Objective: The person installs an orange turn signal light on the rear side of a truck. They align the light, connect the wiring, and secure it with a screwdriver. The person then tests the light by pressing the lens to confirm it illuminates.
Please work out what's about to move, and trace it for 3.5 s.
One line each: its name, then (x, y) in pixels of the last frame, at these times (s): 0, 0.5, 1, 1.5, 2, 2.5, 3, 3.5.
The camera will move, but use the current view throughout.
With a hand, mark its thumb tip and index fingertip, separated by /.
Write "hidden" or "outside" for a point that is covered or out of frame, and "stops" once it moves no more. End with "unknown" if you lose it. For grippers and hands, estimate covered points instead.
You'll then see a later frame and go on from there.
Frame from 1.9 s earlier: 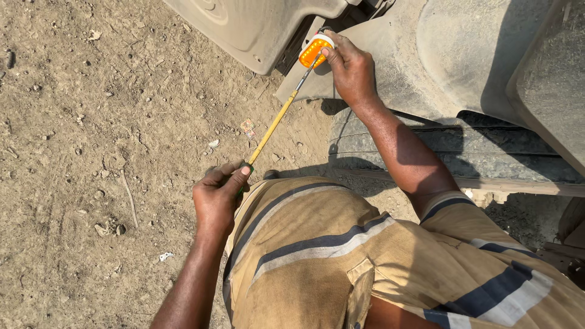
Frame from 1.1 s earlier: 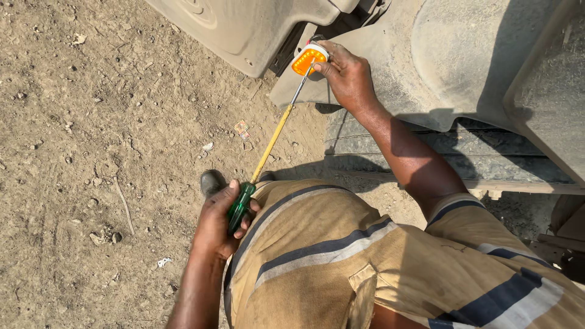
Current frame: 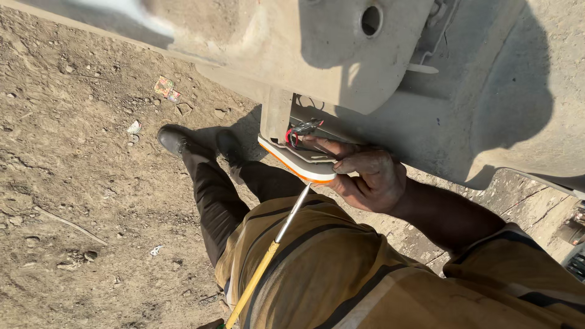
long screwdriver with yellow shaft and green handle: (260, 271) (246, 255) (231, 251) (247, 249) (243, 273) (235, 262) hidden hidden
orange turn signal light with white base: (296, 164) (321, 142) (324, 126) (323, 126) (319, 150) (353, 144) hidden hidden
left hand: (235, 317)/(241, 310) (213, 315)/(217, 303) (201, 316)/(205, 300) (205, 314)/(213, 308) (215, 310)/(222, 314) (205, 279)/(208, 284) (198, 202)/(200, 198) (199, 214)/(196, 209)
right hand: (333, 176)/(337, 166) (343, 155)/(368, 141) (341, 144)/(366, 124) (347, 142)/(369, 125) (337, 170)/(354, 143) (365, 160)/(388, 137) (378, 159)/(382, 138) (360, 199)/(366, 182)

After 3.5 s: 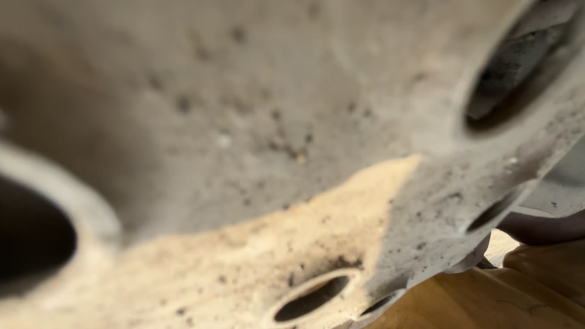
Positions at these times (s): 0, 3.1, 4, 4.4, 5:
long screwdriver with yellow shaft and green handle: hidden outside (267, 327) (268, 316) (265, 307)
left hand: (232, 296)/(228, 291) outside outside outside outside
right hand: (378, 246)/(373, 227) (232, 242)/(197, 235) (222, 206)/(194, 212) (226, 207)/(203, 211) (232, 210)/(208, 216)

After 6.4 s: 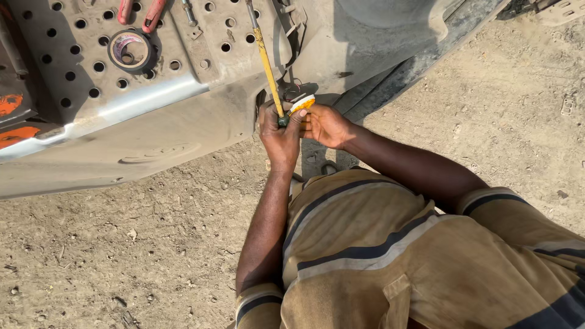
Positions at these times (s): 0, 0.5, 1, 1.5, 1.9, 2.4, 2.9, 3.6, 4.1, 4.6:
long screwdriver with yellow shaft and green handle: (266, 64) (276, 63) (303, 64) (284, 59) (278, 58) (236, 129) (276, 172) (285, 172) (284, 166) (295, 172)
orange turn signal light with white base: (303, 105) (303, 99) (310, 91) (309, 90) (308, 96) (318, 91) (318, 91) (318, 91) (318, 91) (262, 80)
left hand: (304, 110)/(291, 106) (307, 108)/(295, 104) (311, 104)/(301, 95) (310, 103)/(298, 91) (312, 107)/(299, 100) (272, 177)/(248, 160) (293, 231)/(277, 227) (310, 228)/(293, 222) (312, 218)/(293, 214) (306, 227)/(316, 222)
right hand: (305, 102)/(291, 109) (316, 111)/(310, 111) (325, 105)/(319, 105) (326, 105)/(318, 107) (323, 107)/(319, 113) (344, 98)/(338, 100) (273, 67)/(269, 61) (285, 100)/(275, 102) (265, 86)/(256, 88) (266, 82)/(260, 84)

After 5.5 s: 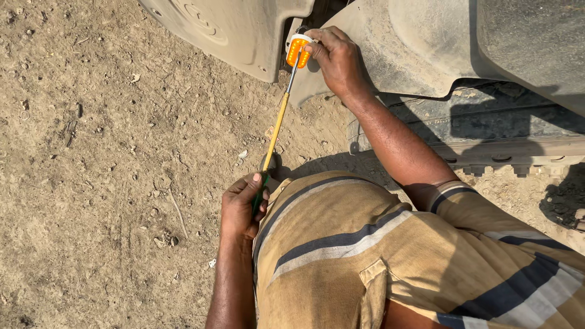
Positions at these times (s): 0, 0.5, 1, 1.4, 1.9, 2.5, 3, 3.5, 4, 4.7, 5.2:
long screwdriver with yellow shaft and green handle: (275, 134) (268, 128) (256, 126) (267, 131) (269, 136) (271, 136) (275, 141) (280, 130) (292, 139) (271, 145) (269, 136)
orange turn signal light with white base: (299, 51) (297, 53) (292, 51) (296, 56) (296, 57) (299, 58) (301, 60) (314, 58) (316, 61) (296, 64) (292, 57)
left hand: (258, 175)/(264, 177) (253, 180)/(243, 173) (242, 175)/(229, 164) (253, 183)/(243, 175) (249, 180)/(252, 179) (246, 179)/(251, 182) (253, 179)/(260, 184) (268, 182)/(256, 176) (263, 179)/(274, 175) (254, 185)/(257, 178) (254, 188)/(249, 178)
right hand: (307, 47)/(309, 35) (302, 52)/(306, 37) (310, 52)/(305, 33) (308, 36)/(308, 33) (305, 39)/(299, 34) (312, 40)/(305, 41) (304, 59)/(306, 45) (321, 58)/(323, 41) (323, 59)/(324, 39) (303, 67)/(299, 42) (297, 64)/(296, 35)

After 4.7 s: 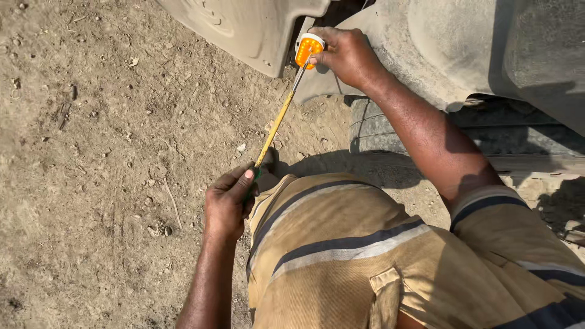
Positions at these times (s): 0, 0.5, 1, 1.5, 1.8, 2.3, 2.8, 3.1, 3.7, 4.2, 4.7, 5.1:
long screwdriver with yellow shaft and green handle: (273, 133) (272, 124) (273, 132) (260, 125) (265, 128) (254, 112) (253, 118) (249, 111) (255, 120) (268, 122) stops
orange turn signal light with white base: (309, 51) (307, 43) (306, 41) (304, 43) (303, 40) (303, 40) (301, 38) (301, 40) (298, 37) (298, 35) stops
left hand: (252, 173)/(255, 166) (252, 175)/(247, 165) (243, 167)/(256, 171) (234, 167)/(228, 158) (245, 168)/(248, 163) (237, 163)/(226, 150) (244, 164)/(230, 155) (233, 160)/(223, 150) (242, 167)/(241, 157) (257, 171)/(247, 158) (258, 168)/(245, 153) (258, 167)/(245, 154)
right hand: (314, 56)/(313, 29) (308, 53)/(311, 22) (310, 46)/(312, 21) (309, 44)/(310, 21) (307, 44)/(308, 20) (307, 42)/(309, 18) (304, 40)/(305, 16) (303, 39)/(305, 16) (303, 47)/(302, 15) (302, 40)/(301, 14) stops

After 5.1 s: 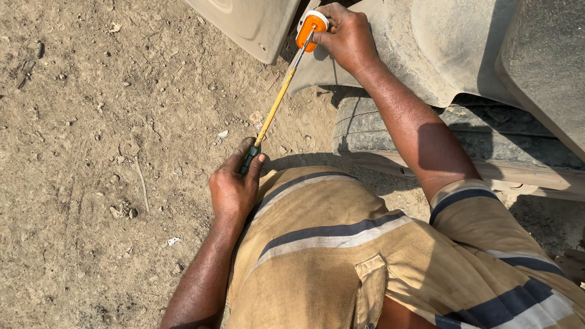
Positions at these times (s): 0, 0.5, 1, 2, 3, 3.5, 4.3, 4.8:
long screwdriver with yellow shaft and green handle: (272, 111) (274, 111) (267, 102) (259, 94) (262, 106) (263, 104) (264, 105) (267, 100)
left hand: (262, 158)/(248, 144) (263, 159)/(249, 145) (248, 149)/(239, 136) (237, 135)/(225, 123) (235, 139)/(238, 140) (241, 139)/(235, 132) (237, 138)/(240, 138) (224, 132)/(226, 129)

